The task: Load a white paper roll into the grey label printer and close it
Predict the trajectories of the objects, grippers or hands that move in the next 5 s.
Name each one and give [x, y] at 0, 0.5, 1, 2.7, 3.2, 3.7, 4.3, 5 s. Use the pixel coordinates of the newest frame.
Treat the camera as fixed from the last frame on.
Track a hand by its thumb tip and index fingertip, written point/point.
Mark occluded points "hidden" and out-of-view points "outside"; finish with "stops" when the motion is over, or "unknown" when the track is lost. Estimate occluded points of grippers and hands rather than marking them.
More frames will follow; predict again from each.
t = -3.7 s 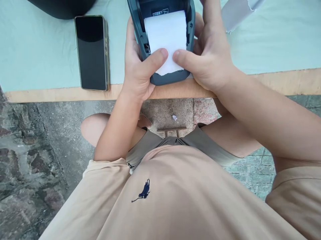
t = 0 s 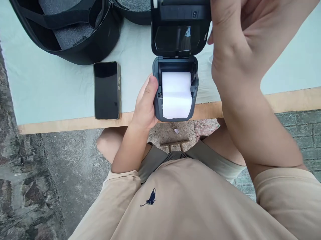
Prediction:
grey label printer: [176, 88] [173, 88] [173, 87] [168, 81] [169, 83] [172, 86] stops
white paper roll with narrow core: [177, 87] [175, 87] hidden [200, 71] stops
white paper roll with wide black core: [235, 46] [235, 46] hidden [233, 46] [260, 37] [218, 56] [171, 76] [173, 80]
left hand: [146, 72]/[172, 68] [152, 73]/[171, 70] [143, 75]/[167, 71] [137, 71]/[169, 73] [140, 70]/[170, 67] [144, 70]/[169, 67] [157, 75]/[166, 71] [154, 77]/[167, 70]
right hand: outside [182, 86]/[176, 81] unknown

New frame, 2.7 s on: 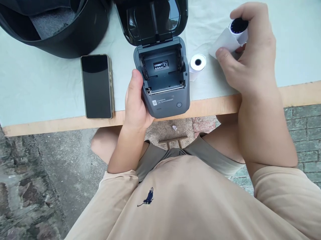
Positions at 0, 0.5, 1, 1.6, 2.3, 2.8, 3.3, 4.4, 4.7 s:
grey label printer: [163, 77] [164, 79] [167, 82] [165, 83] [167, 83] [163, 80] [162, 78] [168, 81] [169, 80]
white paper roll with wide black core: [233, 36] [264, 25] [217, 47] [165, 71] [167, 75] [164, 79] [163, 82] [169, 81] [174, 106]
left hand: [127, 65]/[163, 67] [130, 64]/[165, 60] [135, 64]/[164, 61] [150, 70]/[160, 64] [146, 72]/[161, 64] [163, 86]/[156, 67] [163, 93]/[151, 63] [168, 108]/[154, 64] [168, 109]/[150, 59]
right hand: [223, 59]/[229, 18] [257, 20]/[251, 5] unknown

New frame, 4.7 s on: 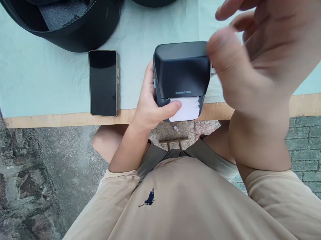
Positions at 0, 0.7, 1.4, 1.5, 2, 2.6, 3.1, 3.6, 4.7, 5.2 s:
grey label printer: [181, 81] [178, 85] [178, 81] [178, 81] [181, 82] [183, 87] [188, 89] [183, 85] [176, 80] [175, 81]
white paper roll with narrow core: [217, 81] [217, 81] [217, 81] [217, 81] [217, 81] [217, 81] [217, 81] [217, 81] [217, 81] [248, 62]
white paper roll with wide black core: [184, 109] [181, 113] [182, 109] [182, 109] [180, 108] [185, 83] [189, 88] [294, 35] [260, 41] [260, 41]
left hand: [178, 110]/[162, 57] [161, 102]/[170, 66] [142, 71]/[164, 64] [142, 72]/[164, 64] [140, 69]/[169, 65] [159, 74]/[178, 56] [165, 82]/[184, 64] [160, 72]/[177, 57] [149, 68]/[168, 51] [145, 69]/[169, 61]
right hand: [210, 79]/[186, 66] [181, 98]/[173, 67] [192, 94]/[183, 54] [192, 96]/[183, 53] [199, 92]/[201, 42] [196, 75]/[192, 64] [194, 91]/[191, 82] [308, 21]/[284, 18] [211, 87]/[203, 55] [235, 78]/[245, 55]

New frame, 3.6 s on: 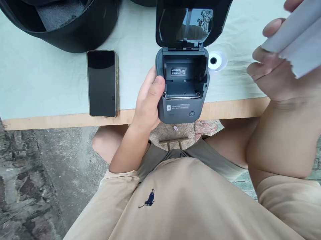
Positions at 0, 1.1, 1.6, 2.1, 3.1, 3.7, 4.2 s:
grey label printer: [182, 84] [175, 79] [174, 80] [177, 81] [177, 83] [175, 78] [176, 78]
white paper roll with narrow core: [215, 62] [215, 62] [248, 59] [251, 55] [178, 80] stops
white paper roll with wide black core: [293, 32] [259, 39] stops
left hand: [158, 71]/[176, 56] [147, 67]/[167, 50] [144, 69]/[167, 60] [154, 67]/[174, 57] [158, 71]/[174, 63] [174, 96]/[167, 65] [179, 101]/[161, 59]
right hand: [309, 17]/[283, 15] [210, 85]/[202, 54] [234, 76]/[245, 52] [230, 72]/[255, 8] [186, 81]/[181, 86] [191, 86]/[198, 41] unknown

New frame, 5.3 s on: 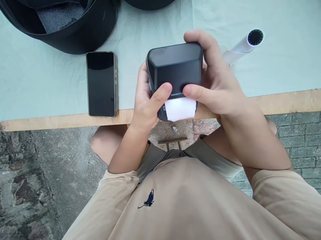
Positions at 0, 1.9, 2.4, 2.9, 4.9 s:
white paper roll with narrow core: [180, 109] [178, 79] [181, 83] [256, 39] [202, 54]
white paper roll with wide black core: [248, 43] [248, 43] [248, 43] hidden [263, 32]
left hand: [165, 83]/[161, 58] [151, 72]/[170, 56] [163, 77]/[175, 55] [150, 71]/[166, 55] [147, 69]/[163, 52]

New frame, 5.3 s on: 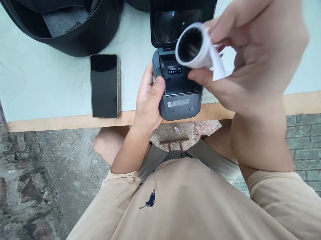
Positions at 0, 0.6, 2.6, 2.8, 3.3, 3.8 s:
white paper roll with wide black core: [235, 49] [180, 74] [179, 96] [183, 106] [179, 113] [183, 111]
left hand: [156, 73]/[168, 57] [162, 84]/[168, 58] [177, 99]/[159, 58] [176, 103]/[158, 54] [170, 87]/[173, 70] [146, 72]/[172, 65]

